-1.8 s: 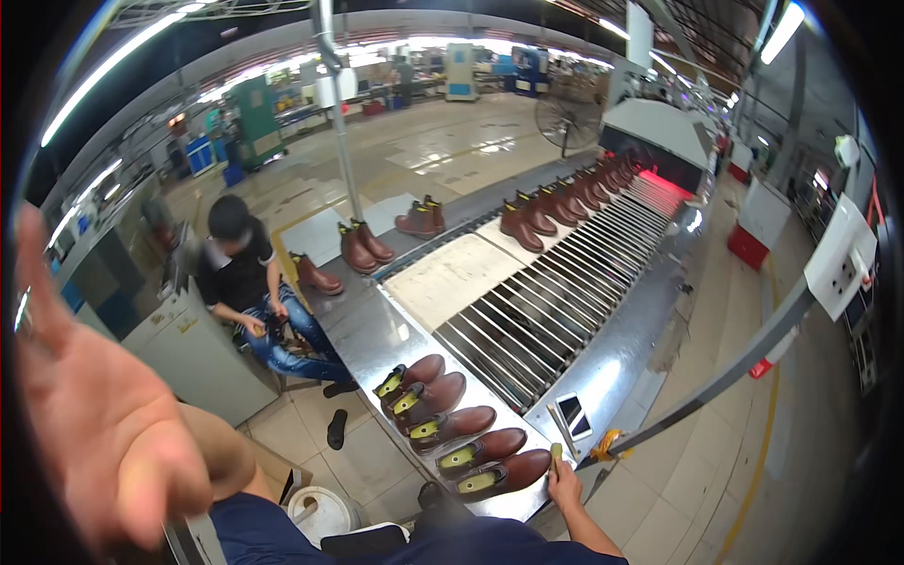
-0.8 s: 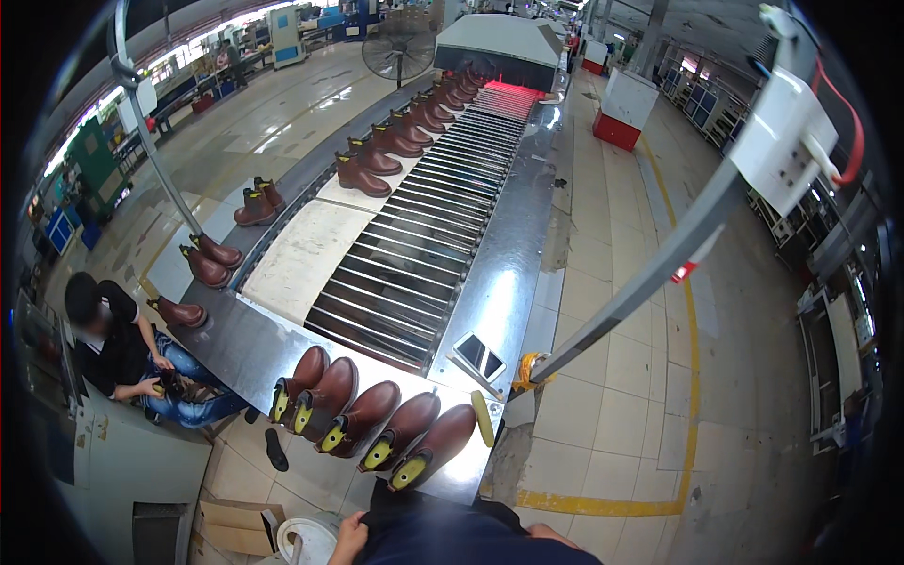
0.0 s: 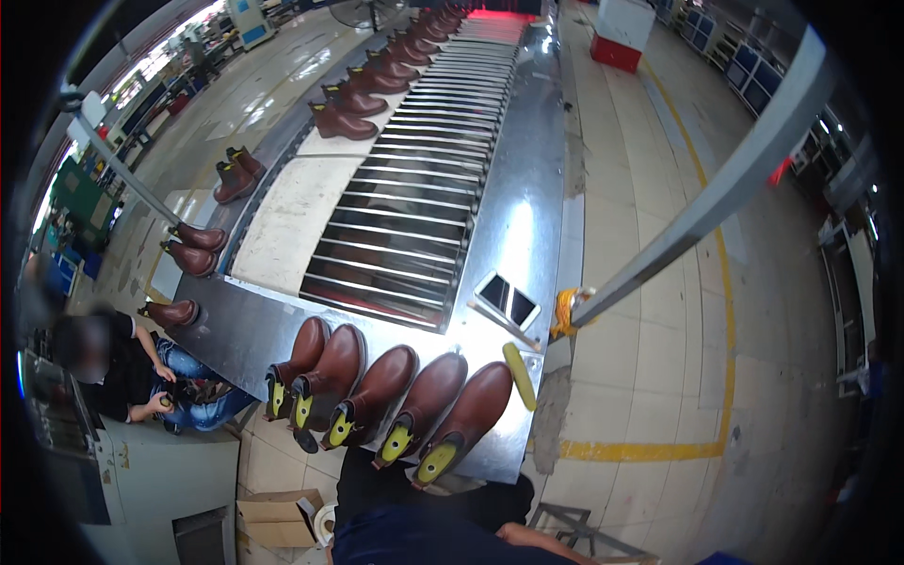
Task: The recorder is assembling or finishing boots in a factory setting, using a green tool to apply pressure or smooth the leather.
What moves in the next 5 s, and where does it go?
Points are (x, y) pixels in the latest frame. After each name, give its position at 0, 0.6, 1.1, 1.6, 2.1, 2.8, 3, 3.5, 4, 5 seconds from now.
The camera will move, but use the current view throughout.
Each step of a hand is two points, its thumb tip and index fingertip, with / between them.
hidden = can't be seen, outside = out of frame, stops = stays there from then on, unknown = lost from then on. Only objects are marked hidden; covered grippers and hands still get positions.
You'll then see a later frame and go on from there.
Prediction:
green smoothing tool: (520, 376) (520, 376) (520, 376) (520, 376) (511, 381) (538, 368) (544, 418) (463, 479) (485, 496) (399, 517)
brown leather ankle boot: (465, 422) (465, 422) (465, 422) (465, 422) (461, 424) (391, 489) (398, 492) (410, 495) (421, 505) (368, 496)
left hand: (352, 514)/(350, 513) (347, 508)/(348, 500) (342, 487)/(343, 480) (416, 488)/(403, 460) (455, 459)/(435, 424) (359, 506)/(356, 487) (363, 509)/(361, 489) (380, 526)/(364, 498) (391, 534)/(394, 528) (346, 513)/(304, 487)
right hand: (496, 547)/(494, 545) (465, 500)/(461, 495) (526, 371)/(532, 354) (524, 377)/(530, 359) (527, 382)/(538, 365) (541, 374)/(552, 365) (551, 404)/(567, 388) (468, 453)/(472, 449) (502, 468)/(501, 469) (418, 490)/(422, 482)

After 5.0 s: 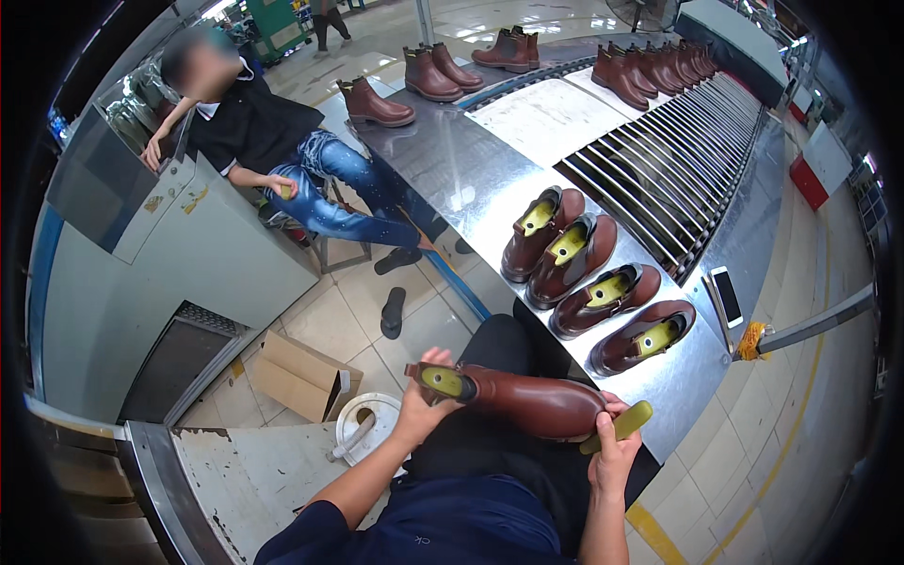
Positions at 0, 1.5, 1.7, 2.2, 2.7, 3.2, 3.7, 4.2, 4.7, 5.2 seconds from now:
green smoothing tool: (617, 427) (583, 425) (587, 427) (579, 425) (667, 440) (721, 405) (721, 404) (718, 424) (718, 429) (683, 462)
brown leather ankle boot: (516, 401) (503, 411) (508, 417) (499, 416) (605, 424) (599, 430) (608, 427) (596, 421) (596, 429) (600, 463)
left hand: (466, 408)/(435, 349) (494, 451)/(500, 400) (489, 445)/(512, 430) (489, 449)/(511, 418) (596, 455)/(625, 421) (598, 438)/(616, 428) (608, 448)/(629, 413) (601, 447)/(618, 404) (597, 452)/(618, 409) (597, 488)/(648, 468)
right hand: (605, 417)/(610, 411) (584, 407)/(563, 382) (589, 409)/(568, 386) (581, 405)/(556, 390) (678, 422)/(675, 421) (741, 384)/(734, 376) (725, 385)/(717, 388) (729, 406)/(717, 407) (727, 418)/(718, 416) (689, 440)/(672, 435)

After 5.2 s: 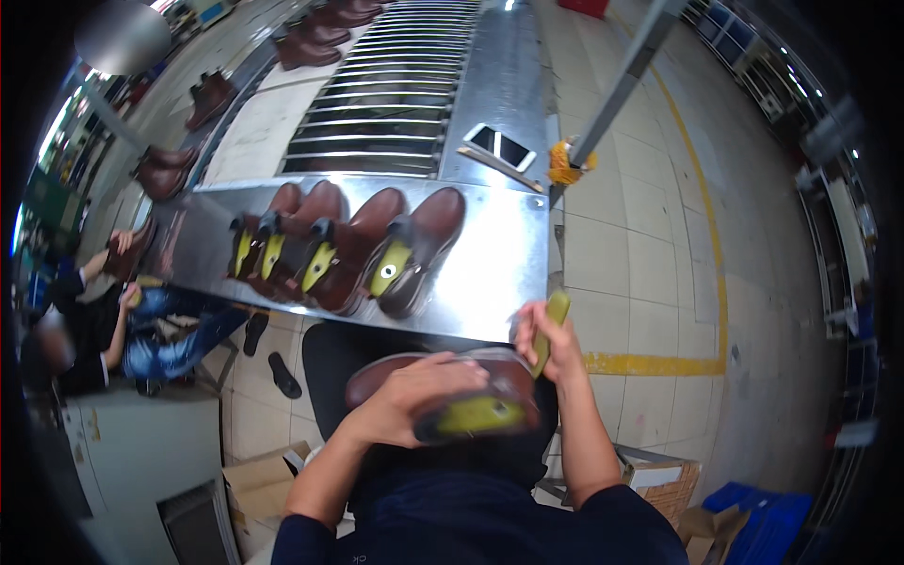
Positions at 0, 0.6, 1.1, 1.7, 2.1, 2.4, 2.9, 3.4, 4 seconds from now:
green smoothing tool: (548, 332) (607, 364) (524, 353) (493, 206) (492, 206) (489, 208) (491, 218) (491, 233) (486, 235)
brown leather ankle boot: (452, 398) (543, 352) (434, 330) (182, 524) hidden hidden hidden hidden hidden
left hand: (454, 429)/(482, 382) (499, 470)/(462, 356) (376, 410)/(380, 364) outside unknown
right hand: (539, 306)/(520, 314) (610, 369)/(559, 336) (500, 362)/(490, 302) (483, 188)/(481, 182) (476, 188)/(475, 188) (470, 190)/(471, 195) (459, 178)/(457, 181) (480, 208)/(478, 201) (474, 209)/(471, 203)

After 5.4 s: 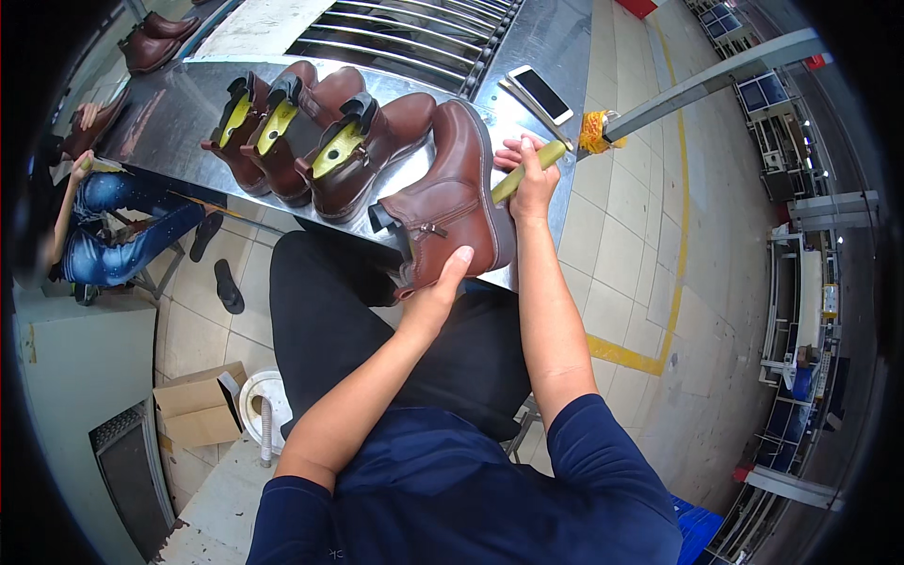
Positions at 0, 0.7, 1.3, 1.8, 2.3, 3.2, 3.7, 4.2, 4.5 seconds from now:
green smoothing tool: (528, 169) (516, 194) (556, 273) (539, 317) (539, 330) (584, 250) (572, 216) (574, 196) (603, 229)
brown leather ankle boot: (449, 205) (443, 209) (471, 203) (451, 226) (456, 223) (465, 209) stops
left hand: (462, 252)/(459, 240) (430, 283)/(419, 252) (417, 250)/(413, 225) (434, 254)/(423, 233) (472, 222)/(452, 204) (477, 213)/(457, 199) (483, 211)/(472, 201) (479, 207)/(468, 199) (476, 203)/(463, 196)
right hand: (528, 142)/(523, 136) (525, 160)/(511, 141) (548, 252)/(571, 212) (525, 299)/(552, 259) (527, 307)/(550, 276) (588, 212)/(587, 208) (554, 180)/(560, 177) (557, 162)/(567, 159) (606, 192)/(605, 192)

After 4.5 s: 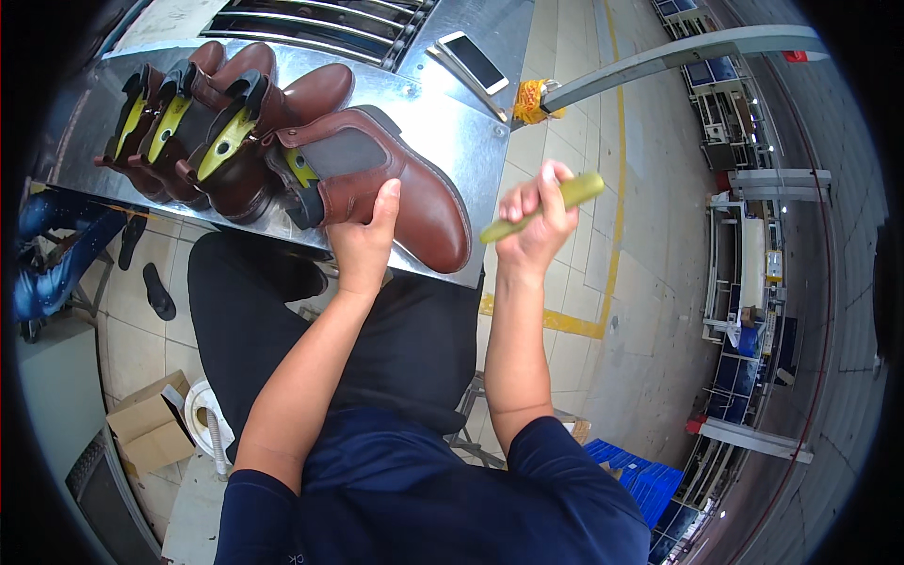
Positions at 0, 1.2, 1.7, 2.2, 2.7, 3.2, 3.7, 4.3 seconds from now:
green smoothing tool: (542, 208) (481, 132) (472, 216) (426, 128) (406, 165) (390, 199) (500, 207) (518, 229)
brown leather ankle boot: (379, 186) (375, 191) (231, 281) (226, 286) (270, 283) (270, 288) (355, 277) (397, 269)
left hand: (395, 184)/(381, 176) (388, 206)/(374, 189) (239, 321)/(211, 268) (234, 322)/(202, 272) (267, 315)/(249, 259) (269, 315)/(252, 261) (321, 283)/(340, 262) (377, 295)/(412, 265)
right hand: (546, 166)/(545, 166) (476, 92)/(475, 91) (472, 177)/(454, 177) (408, 121)/(422, 113) (398, 130)/(393, 117) (372, 164)/(367, 158) (506, 173)/(489, 172) (528, 204)/(508, 198)

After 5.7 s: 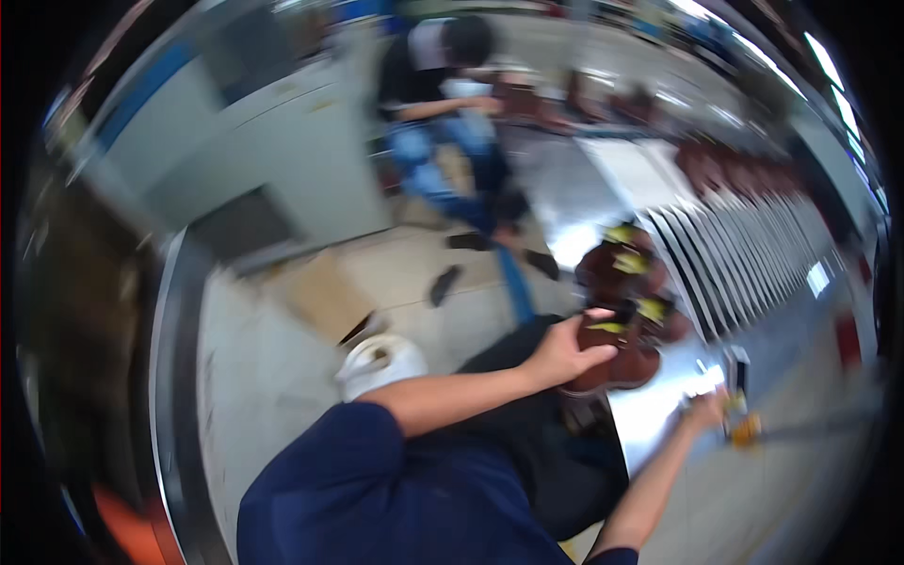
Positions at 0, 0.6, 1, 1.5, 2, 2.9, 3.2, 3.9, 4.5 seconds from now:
green smoothing tool: (718, 403) (708, 389) (733, 402) (702, 398) (704, 397) (668, 403) (653, 402) (651, 418) (653, 411)
brown leather ankle boot: (610, 353) (83, 374) (91, 336) (92, 346) (93, 363) (93, 363) hidden hidden hidden
brown leather ankle boot: (654, 318) (654, 318) (654, 318) (654, 318) (647, 322) (601, 372) (591, 365) (600, 383) (609, 379)
left hand: (605, 356)/(605, 317) (69, 371)/(50, 398) (90, 332)/(83, 331) (441, 290)/(438, 271) (632, 350)/(638, 313) (578, 373)/(585, 358) (567, 376)/(574, 363) (537, 393)/(558, 365) (580, 394)/(583, 384)
right hand: (712, 373)/(706, 373) (714, 369)/(712, 368) (712, 383)/(715, 378) (708, 377)/(705, 376) (712, 380)/(709, 379) (678, 382)/(682, 372) (661, 383)/(666, 367) (654, 404)/(662, 378) (647, 396)/(667, 376)

